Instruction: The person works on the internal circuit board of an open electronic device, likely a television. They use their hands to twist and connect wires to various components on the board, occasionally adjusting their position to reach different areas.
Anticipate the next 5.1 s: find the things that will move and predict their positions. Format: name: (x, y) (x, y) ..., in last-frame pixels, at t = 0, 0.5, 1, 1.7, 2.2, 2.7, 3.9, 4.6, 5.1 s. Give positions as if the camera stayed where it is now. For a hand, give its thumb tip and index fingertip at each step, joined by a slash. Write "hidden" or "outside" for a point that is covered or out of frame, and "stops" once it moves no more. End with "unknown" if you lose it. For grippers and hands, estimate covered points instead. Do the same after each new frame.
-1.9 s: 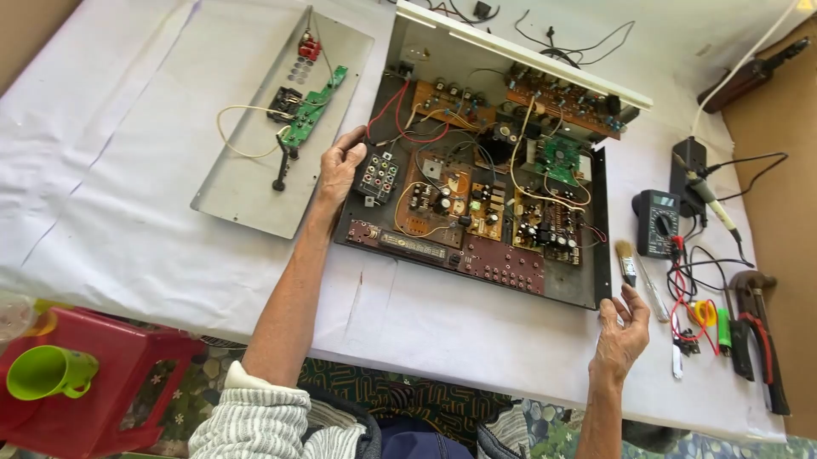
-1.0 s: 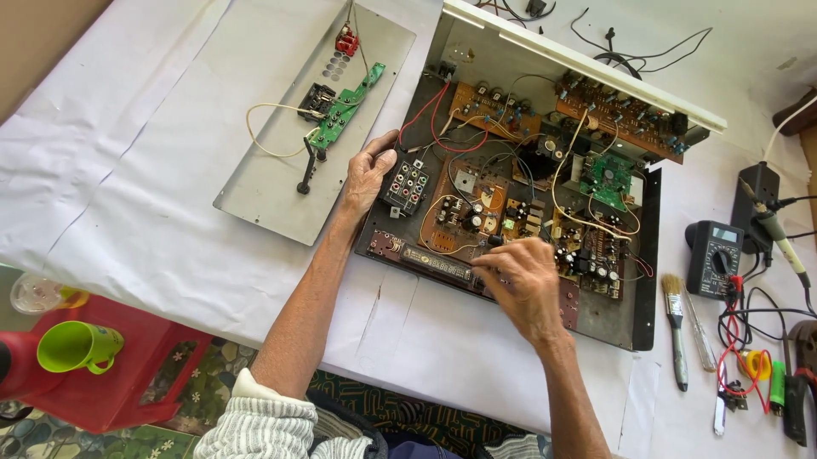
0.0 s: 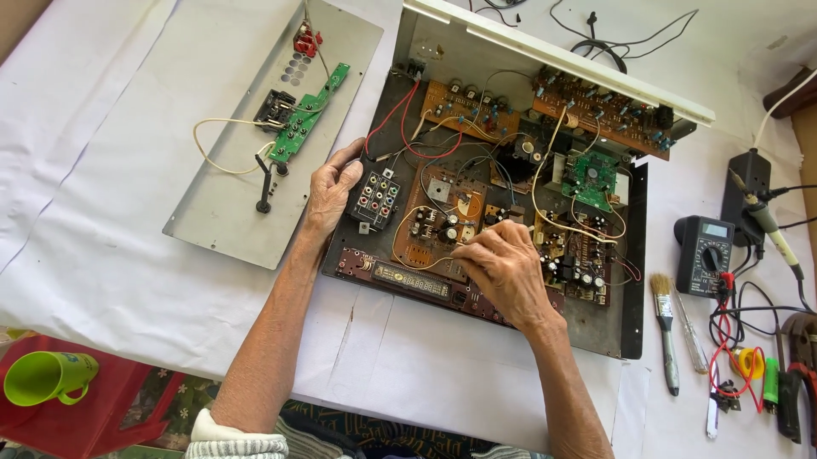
thin dark grey wire: (494, 161) (494, 161) (494, 161) (494, 161) (489, 158) (487, 158) (531, 143) (532, 154) (521, 165)
left hand: (358, 159)/(361, 137) (358, 161)/(361, 140) (359, 160)/(363, 139) (359, 160)/(363, 139) (358, 160)/(361, 137) (360, 162)/(364, 139) (363, 162)/(368, 141) (474, 169)/(489, 152) (473, 164)/(476, 169)
right hand: (454, 257)/(455, 256) (530, 229)/(531, 225) (528, 229)/(527, 227) (521, 164)/(523, 164) (500, 167)/(509, 175) (501, 180)/(504, 178) (535, 196)/(540, 188) (544, 195)/(543, 187) (541, 208)/(538, 201)

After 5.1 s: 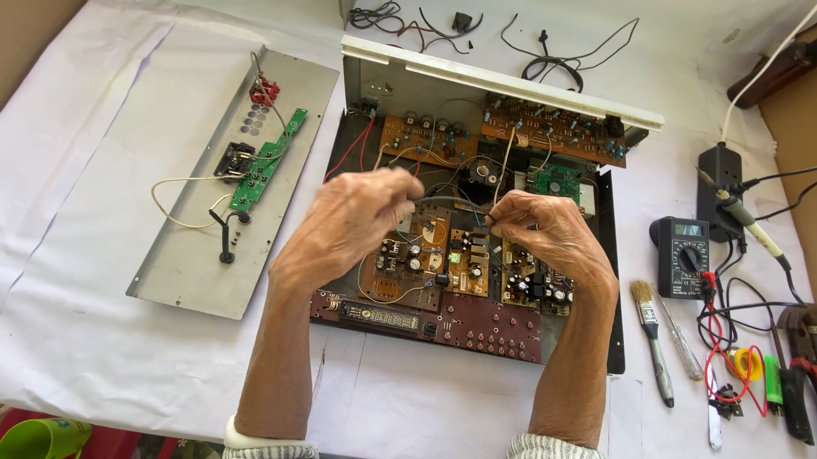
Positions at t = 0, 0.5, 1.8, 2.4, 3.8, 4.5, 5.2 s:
red wire: (363, 166) (363, 166) (363, 166) (363, 166) (369, 139) stops
thin dark grey wire: (449, 199) (444, 199) (450, 196) (435, 191) (422, 174) stops
left hand: (410, 200)/(415, 204) (228, 135)/(231, 92) (205, 130)/(229, 97) (188, 125)/(210, 96) (207, 123)/(226, 98) (203, 124)/(223, 100) (193, 125)/(209, 101)
right hand: (491, 233)/(487, 226) (477, 223)/(473, 216) (482, 234)/(470, 240) (455, 204)/(456, 199) (418, 131)/(414, 127) (410, 138)/(408, 132) (403, 146)/(399, 143)

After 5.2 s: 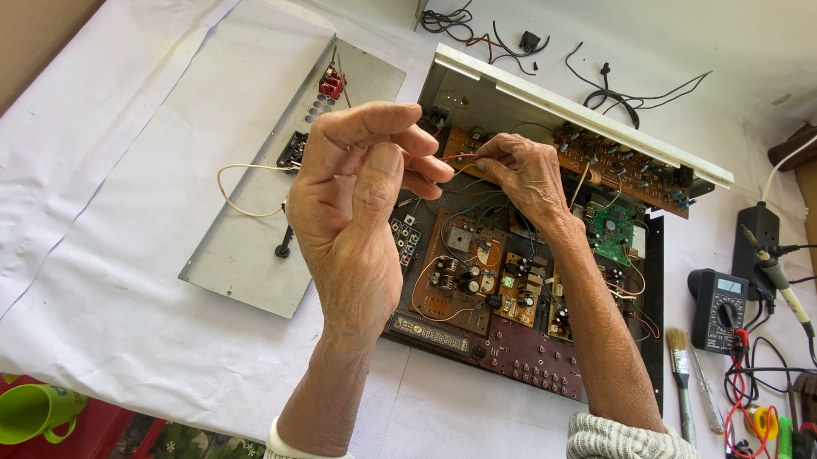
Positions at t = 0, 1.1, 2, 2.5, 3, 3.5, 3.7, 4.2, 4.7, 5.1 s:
red wire: (452, 157) (451, 150) (454, 174) (456, 174) (459, 174) (463, 167) (461, 168) (484, 226) (480, 185) (486, 186)
left hand: (392, 146)/(409, 123) (359, 144)/(375, 115) (367, 143)/(383, 115) (376, 145)/(391, 116) (379, 145)/(397, 114) (385, 145)/(403, 116) (382, 144)/(400, 116) (492, 199)/(509, 183) (468, 229)/(488, 217) (452, 236)/(475, 224)
right hand: (479, 164)/(476, 161) (500, 155)/(499, 148) (489, 165)/(488, 158) (490, 166)/(489, 158) (496, 167)/(489, 162) (489, 172)/(488, 169) (494, 161)/(494, 162) (498, 245)/(494, 235) (487, 234)/(489, 226) (497, 231)/(502, 223)

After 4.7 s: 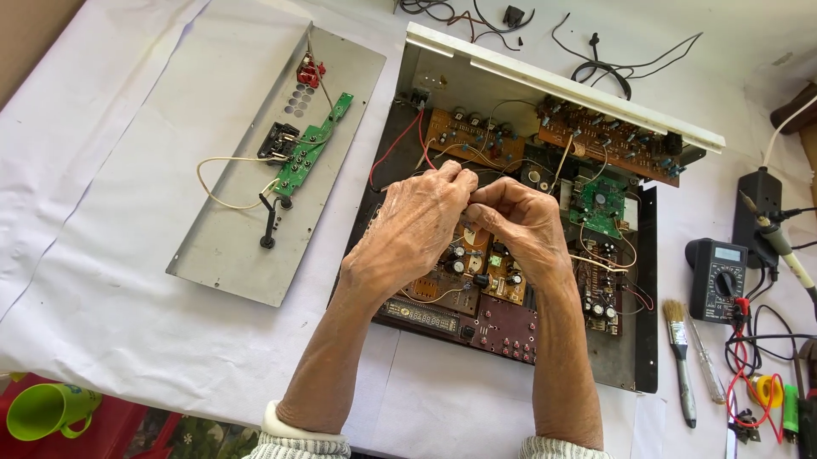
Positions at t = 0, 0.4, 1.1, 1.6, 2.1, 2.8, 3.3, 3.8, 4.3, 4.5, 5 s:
red wire: (428, 158) (427, 160) (430, 162) (425, 158) (426, 157) (426, 155) (426, 153) (442, 152) (446, 153) (448, 154) (439, 154)
left hand: (446, 209)/(465, 196) (432, 218)/(453, 205) (460, 218)/(460, 209) (459, 200)/(463, 197) (458, 204)/(464, 198) (448, 210)/(461, 199) (448, 206)/(458, 201) (462, 209)/(470, 205) (469, 202)/(456, 215) (469, 207)/(460, 216) (460, 207)/(463, 207)
right hand: (466, 213)/(468, 205) (475, 209)/(480, 201) (477, 205)/(478, 200) (482, 204)/(482, 201) (460, 232)/(462, 245) (451, 237)/(464, 244) (480, 222)/(479, 224) (467, 220)/(473, 220) (479, 223)/(484, 226) (474, 224)/(480, 222) (463, 226)/(467, 212)

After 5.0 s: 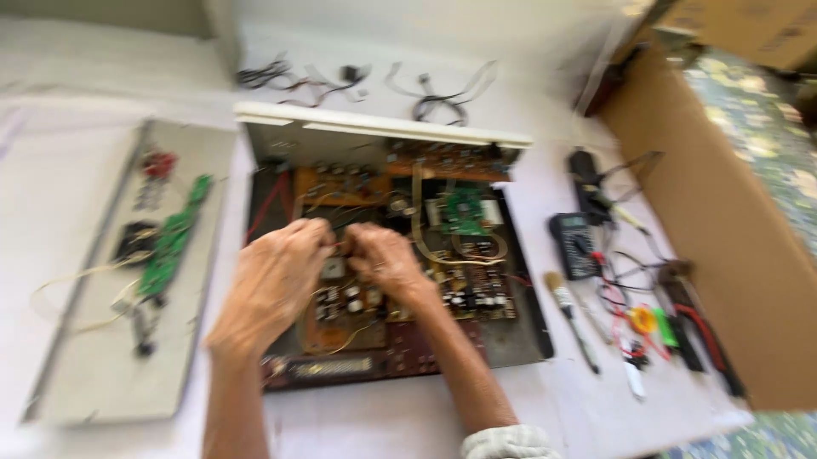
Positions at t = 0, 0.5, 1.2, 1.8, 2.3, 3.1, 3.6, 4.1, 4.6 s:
thin dark grey wire: (357, 218) (359, 213) (356, 213) (353, 212) (356, 226) (352, 213) (347, 215) (345, 217) (340, 223)
right hand: (349, 265)/(349, 251) (347, 267)/(343, 254) (343, 269)/(347, 259) (351, 252)/(350, 246) (366, 258)/(365, 256) (368, 242)/(352, 237) (369, 225)/(353, 221) (347, 251)/(349, 251) (350, 242)/(348, 236)

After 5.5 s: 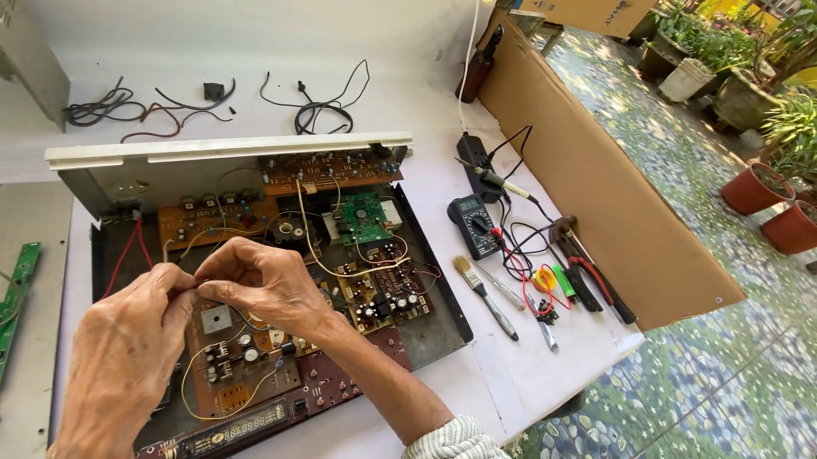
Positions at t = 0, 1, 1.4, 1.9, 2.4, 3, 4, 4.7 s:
left hand: (195, 296)/(188, 297) (188, 291)/(183, 293) (159, 312)/(185, 300) (187, 302)/(180, 302) (186, 299)/(187, 295) (184, 292)/(188, 291) stops
right hand: (201, 291)/(199, 278) (211, 280)/(203, 277) (206, 295)/(200, 294) (208, 299)/(202, 291) (209, 295)/(206, 294) (209, 295)/(199, 298) (205, 286)/(214, 283) (204, 289)/(206, 291)

